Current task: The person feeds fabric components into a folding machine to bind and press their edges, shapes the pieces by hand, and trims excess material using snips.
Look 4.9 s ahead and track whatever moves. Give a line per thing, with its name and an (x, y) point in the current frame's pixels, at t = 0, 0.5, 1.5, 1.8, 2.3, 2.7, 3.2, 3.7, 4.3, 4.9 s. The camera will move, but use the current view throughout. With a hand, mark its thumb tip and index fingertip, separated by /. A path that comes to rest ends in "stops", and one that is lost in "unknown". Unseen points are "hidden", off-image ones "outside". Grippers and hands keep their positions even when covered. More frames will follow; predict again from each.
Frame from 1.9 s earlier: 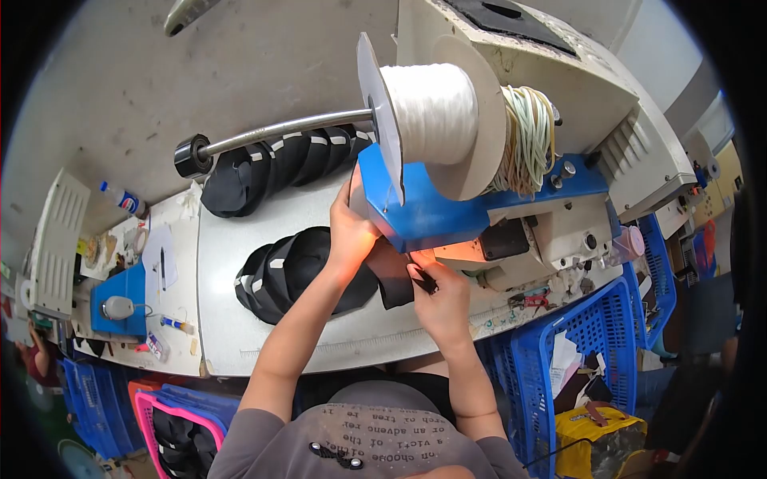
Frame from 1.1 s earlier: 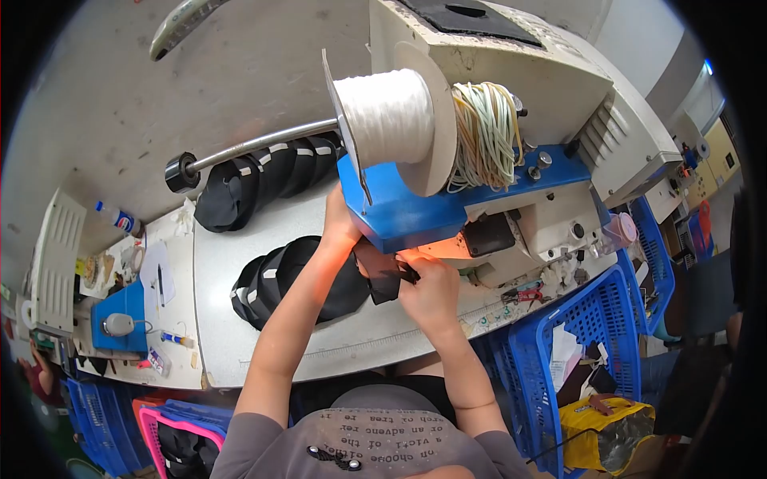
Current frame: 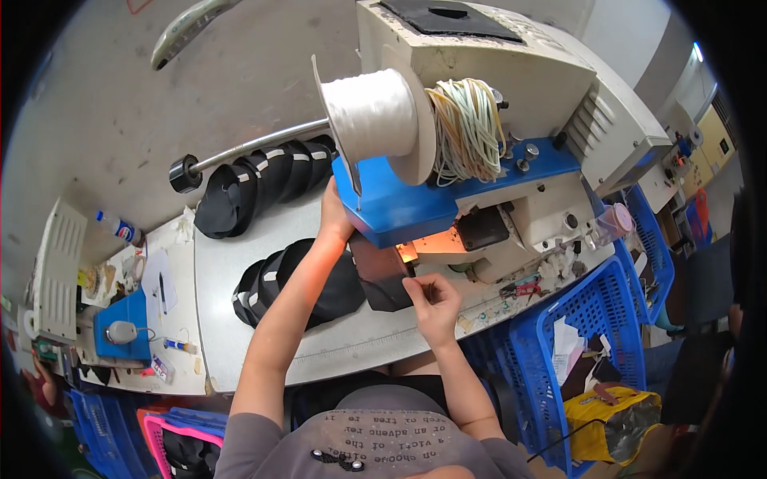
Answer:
black fabric shoe upper: (381, 271) (372, 266) (382, 275) (379, 280) (377, 279) (382, 288) (378, 288) (381, 301) (381, 297) (385, 290)
small black thread snips: (418, 282) (415, 268) (429, 294) (427, 280) (427, 295) (427, 306) (415, 271) (426, 299) (414, 270) (422, 301)
left hand: (370, 184)/(357, 170) (353, 182)/(355, 182) (368, 288)/(384, 267) (365, 279)/(378, 257) (356, 274)/(383, 258) (366, 286)/(383, 266) (354, 268)/(371, 247) (360, 287)/(381, 261) (354, 265)/(363, 246) (353, 287)/(382, 256)
right hand: (405, 282)/(410, 287) (391, 258)/(404, 264) (407, 282)/(410, 287) (400, 268)/(408, 277) (405, 272)/(406, 275) (404, 293)/(408, 296) (397, 260)/(405, 267) (402, 287)/(403, 287) (398, 261)/(410, 267) (404, 306)/(409, 294)

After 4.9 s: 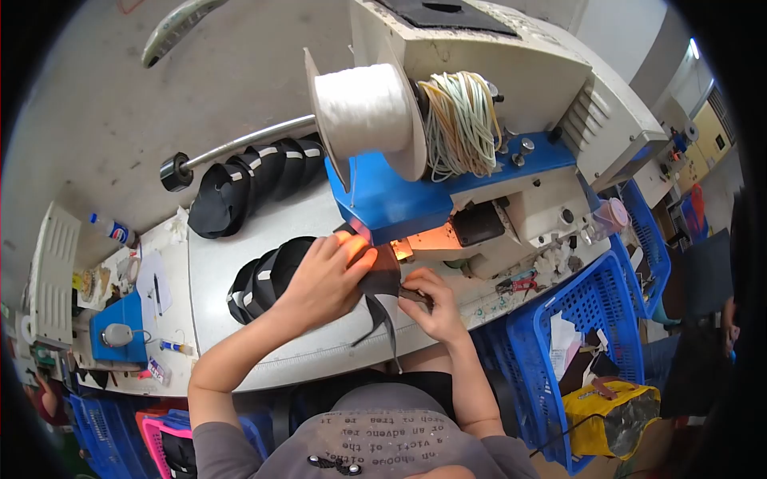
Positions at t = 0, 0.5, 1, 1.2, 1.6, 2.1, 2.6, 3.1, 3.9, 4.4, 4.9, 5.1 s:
black fabric shoe upper: (380, 287) (382, 291) (382, 292) (378, 288) (368, 278) (337, 276) (342, 286) (347, 287) (333, 308) (302, 333) (166, 221) (197, 214)
small black thread snips: (418, 298) (423, 287) (407, 274) (400, 269) (396, 270) (362, 288) (386, 307) (373, 258) (362, 324) (338, 363) (351, 351) (357, 348)
left hand: (347, 285)/(376, 253) (348, 274)/(369, 251) (343, 251)/(359, 233) (339, 243)/(353, 230) (335, 234)/(345, 227) (322, 227)/(340, 216) (352, 269)/(332, 220) (354, 275)/(336, 229) (324, 331)/(307, 297) (273, 306)/(294, 297) (183, 205)/(173, 199) (218, 192)/(212, 185)
right hand: (400, 303)/(404, 291) (405, 287)/(403, 274) (413, 278)/(402, 259) (404, 269)/(399, 250) (403, 269)/(392, 248) (375, 296)/(365, 255) (376, 305)/(375, 272) (394, 275)/(387, 251) (340, 331)/(346, 314) (346, 362)/(323, 353) (362, 350)/(326, 339) (367, 347)/(335, 335)

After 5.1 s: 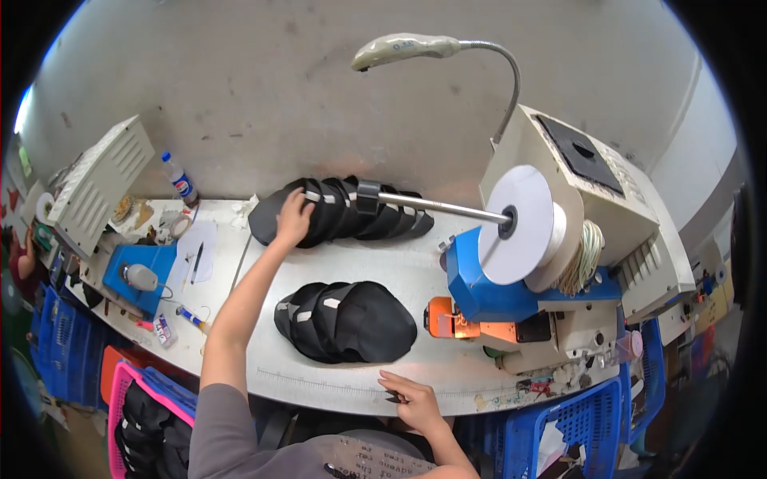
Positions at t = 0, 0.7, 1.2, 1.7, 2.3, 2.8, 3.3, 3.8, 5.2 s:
black fabric shoe upper: (375, 321) (375, 321) (376, 338) (465, 389) (426, 386) (431, 390) (436, 386) (432, 388) (402, 312)
small black thread snips: (395, 398) (382, 362) (394, 349) hidden hidden (459, 405) (431, 405) hidden (407, 344)
left hand: (311, 205)/(306, 195) (315, 276)/(315, 263) (336, 310)/(339, 293) (354, 318)/(354, 298) (357, 386)/(384, 365) (387, 404)/(394, 382) (409, 397)/(406, 376) (408, 407)/(403, 381) (394, 292)/(383, 272)
right hand: (403, 399)/(381, 380) (371, 356)/(366, 344) (381, 338)/(378, 344) (513, 391)/(497, 387) (463, 385)/(453, 396) (437, 397)/(441, 398) (412, 397)/(420, 385) (424, 387)/(424, 397) (403, 340)/(408, 331)

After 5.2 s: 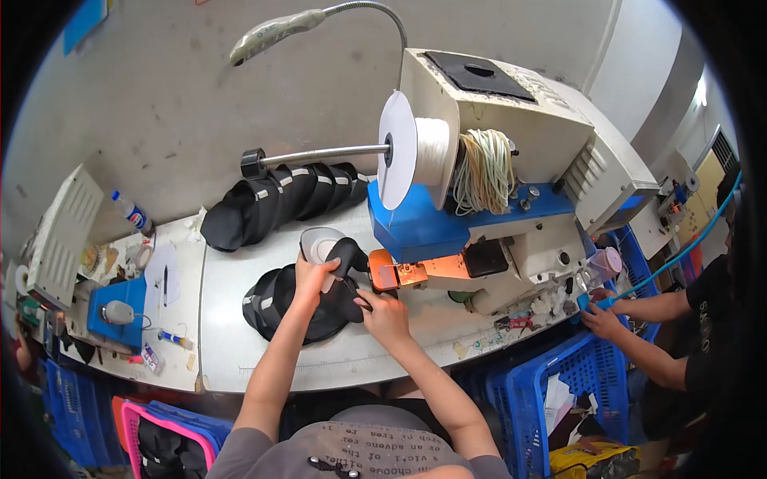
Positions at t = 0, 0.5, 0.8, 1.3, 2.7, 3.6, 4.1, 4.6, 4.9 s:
black fabric shoe upper: (337, 271) (372, 265) (376, 272) (386, 278) (392, 286) (393, 284) (391, 282) (395, 290) (397, 301)
small black thread snips: (363, 305) (413, 297) (422, 299) (421, 289) (437, 303) (434, 307) (443, 306) (442, 300) (437, 310)
left hand: (338, 258)/(325, 242) (384, 240)/(366, 202) (386, 244)/(364, 203) (391, 219)/(380, 204) (388, 213)/(389, 209) (373, 294)/(396, 283) (384, 303)/(404, 285) (382, 302)/(398, 280) (383, 296)/(404, 275)
right hand: (359, 303)/(361, 293) (395, 289)/(400, 285) (405, 287)/(411, 286) (410, 281)/(411, 273) (415, 289)/(417, 295) (407, 295)/(415, 295) (419, 295)/(420, 300) (420, 284)/(421, 288) (419, 292)/(416, 297)

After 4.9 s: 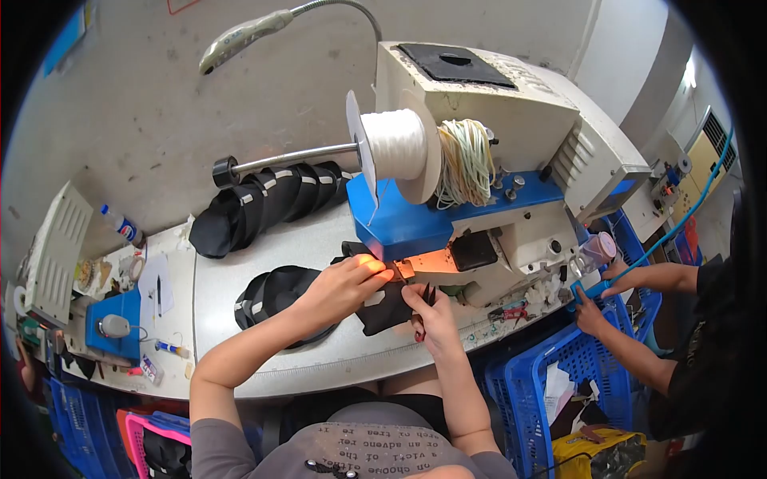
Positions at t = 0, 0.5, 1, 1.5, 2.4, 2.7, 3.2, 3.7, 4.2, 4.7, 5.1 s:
small black thread snips: (425, 307) (428, 299) (418, 292) (413, 294) (412, 280) (421, 309) (425, 310) (409, 285) (415, 304) (420, 305) (405, 280)
left hand: (369, 295)/(389, 273) (372, 298)/(384, 279) (371, 300)/(386, 282) (368, 299)/(384, 281) (367, 283)/(372, 275) (368, 289)/(379, 277) (365, 297)/(389, 280) (359, 279)/(377, 266) (352, 298)/(380, 276) (360, 294)/(378, 278) (355, 282)/(369, 263)
right hand: (406, 289)/(404, 294) (404, 287)/(404, 291) (400, 284)/(408, 291) (397, 287)/(403, 285) (398, 272)/(404, 270) (399, 297)/(401, 301) (404, 293)/(407, 295) (393, 276)/(403, 284) (393, 295)/(399, 295) (402, 290)/(407, 295) (394, 272)/(404, 279)

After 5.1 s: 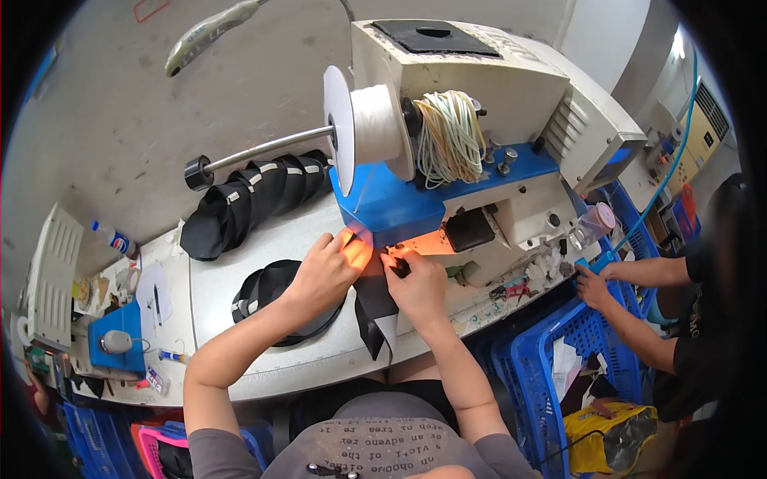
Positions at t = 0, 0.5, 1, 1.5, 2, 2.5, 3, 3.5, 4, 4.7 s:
black fabric shoe upper: (374, 299) (375, 298) (378, 301) (379, 299) (372, 290) (362, 283) (340, 282) (351, 290) (352, 290) (324, 304)
small black thread snips: (399, 266) (413, 302) (417, 292) (406, 288) (394, 270) (386, 275) (375, 323) (399, 269) (383, 263) (355, 321)
left hand: (348, 272)/(361, 251) (349, 288)/(371, 261) (356, 282)/(372, 256) (347, 261)/(359, 245) (338, 245)/(342, 242) (337, 238)/(342, 229) (334, 243)/(326, 218) (356, 277)/(344, 236) (359, 278)/(344, 237) (317, 321)/(303, 291)
right hand: (387, 258)/(398, 265) (395, 296)/(395, 290) (400, 291)/(398, 286) (403, 289)/(400, 265) (399, 272)/(392, 254) (398, 272)/(385, 248) (365, 315)/(372, 285) (401, 283)/(410, 265) (398, 278)/(397, 260) (333, 329)/(341, 313)

